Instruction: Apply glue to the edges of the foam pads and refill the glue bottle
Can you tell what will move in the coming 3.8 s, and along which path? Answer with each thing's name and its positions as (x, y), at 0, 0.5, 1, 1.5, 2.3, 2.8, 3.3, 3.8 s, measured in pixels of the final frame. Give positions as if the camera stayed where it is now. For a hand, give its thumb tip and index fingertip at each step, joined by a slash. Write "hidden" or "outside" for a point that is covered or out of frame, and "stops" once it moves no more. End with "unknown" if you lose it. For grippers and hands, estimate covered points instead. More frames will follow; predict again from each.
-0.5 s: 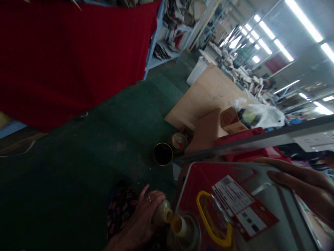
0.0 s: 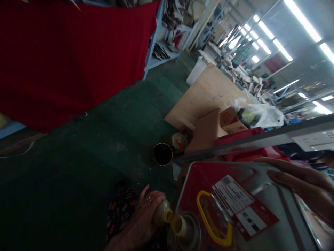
large orange and white metal glue can: (241, 208) (241, 207) (240, 207) (242, 208) (246, 209) (248, 210) (248, 210) (259, 217)
translucent squeeze glue bottle: (160, 212) (160, 212) (159, 212) (160, 213) (162, 215) (163, 215) (163, 216) (169, 217)
left hand: (160, 221)/(167, 199) (159, 219)/(166, 199) (159, 218)/(166, 199) (161, 220)/(168, 200) (163, 223)/(169, 201) (164, 221)/(170, 201) (166, 223)/(171, 202) (171, 226)/(176, 204)

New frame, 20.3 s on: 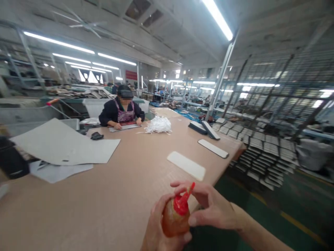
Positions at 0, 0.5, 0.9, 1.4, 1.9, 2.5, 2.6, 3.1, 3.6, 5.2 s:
translucent squeeze glue bottle: (175, 218) (196, 217) (241, 203) (277, 190) (256, 158) (269, 148) (266, 147) (265, 142) (250, 134) (233, 139)
red nozzle cap: (182, 202) (206, 201) (256, 191) (291, 174) (265, 152) (274, 142) (272, 140) (262, 139) (253, 130) (229, 137)
left hand: (186, 234)/(175, 195) (203, 227)/(199, 201) (256, 213)/(241, 193) (290, 195)/(276, 187) (264, 160)/(256, 154) (276, 149)/(271, 147) (274, 148)/(264, 145) (271, 142)/(262, 141) (256, 133)/(251, 134) (234, 136)/(227, 139)
right hand: (189, 224)/(175, 196) (204, 212)/(201, 207) (260, 200)/(245, 180) (304, 182)/(282, 168) (262, 152)/(261, 148) (276, 143)/(269, 142) (272, 141)/(267, 141) (275, 136)/(263, 133) (257, 130)/(250, 132) (240, 140)/(234, 134)

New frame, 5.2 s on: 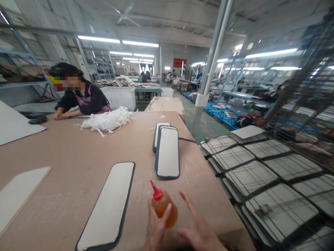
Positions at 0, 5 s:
right hand: (185, 228)/(185, 191) outside

